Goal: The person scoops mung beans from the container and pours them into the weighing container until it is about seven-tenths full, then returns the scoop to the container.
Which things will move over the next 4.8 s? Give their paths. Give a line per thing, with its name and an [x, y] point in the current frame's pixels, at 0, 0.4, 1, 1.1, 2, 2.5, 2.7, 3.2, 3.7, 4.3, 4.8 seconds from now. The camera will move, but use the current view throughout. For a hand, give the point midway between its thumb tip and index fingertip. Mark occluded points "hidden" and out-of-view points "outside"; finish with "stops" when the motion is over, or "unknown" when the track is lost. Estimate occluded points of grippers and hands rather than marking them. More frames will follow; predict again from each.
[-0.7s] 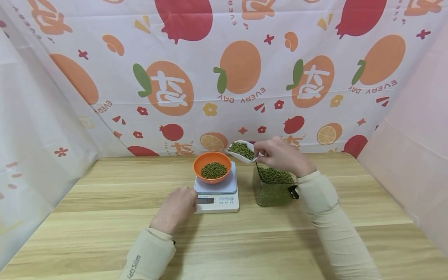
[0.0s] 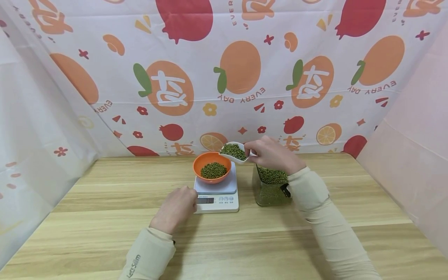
white plastic scoop: [234, 152] [231, 153] [227, 158] [227, 158] [222, 159] [224, 156] [225, 154] [226, 151] [226, 152] [229, 152] [231, 151]
right hand: [237, 159] [232, 159] [228, 162] [227, 162] [224, 157] [226, 153] [228, 153] [229, 149] stops

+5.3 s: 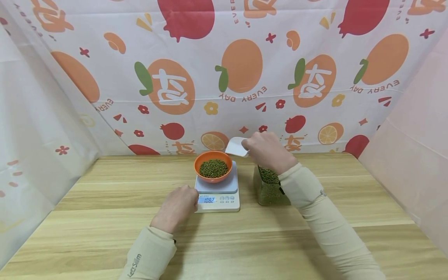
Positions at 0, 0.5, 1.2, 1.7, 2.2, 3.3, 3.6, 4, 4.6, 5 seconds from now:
white plastic scoop: [237, 147] [244, 144] [253, 143] [259, 144] [263, 144] [272, 155] [273, 159] [275, 163] [278, 170] [281, 174]
right hand: [237, 151] [247, 148] [254, 149] [263, 150] [266, 150] [274, 157] [275, 159] [277, 163] [277, 168] [279, 169]

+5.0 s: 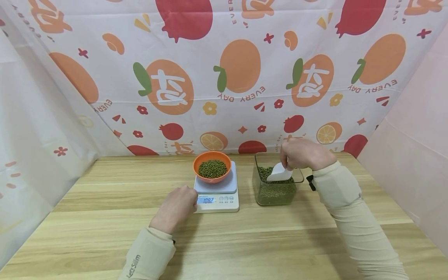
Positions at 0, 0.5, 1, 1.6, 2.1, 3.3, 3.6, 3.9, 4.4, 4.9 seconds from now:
white plastic scoop: [279, 173] [281, 176] [284, 177] [285, 181] [281, 183] [278, 184] [277, 184] [276, 183] [275, 183] [270, 181]
right hand: [278, 169] [281, 168] [281, 170] [280, 169] [272, 171] [268, 173] [273, 174] [273, 177] [273, 177] [269, 178]

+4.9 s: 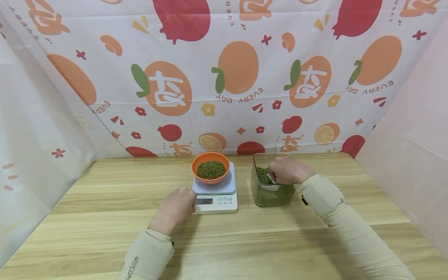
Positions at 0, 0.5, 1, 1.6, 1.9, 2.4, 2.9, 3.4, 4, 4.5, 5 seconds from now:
white plastic scoop: [269, 182] [267, 181] [267, 181] [266, 180] [266, 179] [266, 174] [266, 172] [267, 169] [268, 167] [270, 167] [271, 165]

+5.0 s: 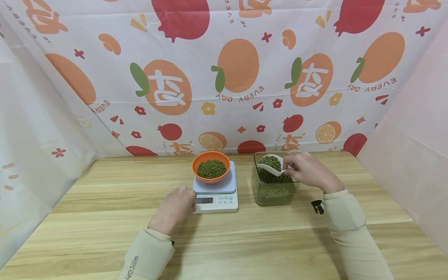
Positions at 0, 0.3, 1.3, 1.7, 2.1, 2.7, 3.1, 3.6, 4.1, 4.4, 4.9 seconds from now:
white plastic scoop: [272, 164] [273, 163] [273, 158] [269, 155] [266, 153] [256, 150] [251, 150] [244, 150] [237, 152] [233, 153] [230, 153]
right hand: [274, 173] [276, 171] [277, 168] [274, 164] [269, 163] [260, 160] [254, 159] [247, 159] [241, 159] [236, 160] [232, 160]

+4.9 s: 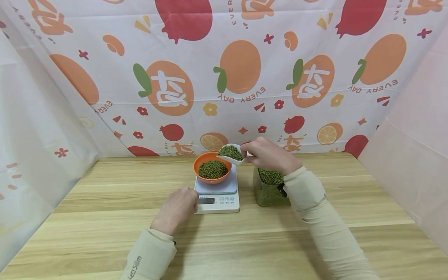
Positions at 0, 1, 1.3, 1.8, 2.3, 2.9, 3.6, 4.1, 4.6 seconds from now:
white plastic scoop: [232, 154] [224, 156] [222, 158] [220, 160] [223, 160] [226, 160] [228, 153] stops
right hand: [234, 161] [226, 159] [225, 160] [219, 160] [221, 158] [228, 155] [230, 148] stops

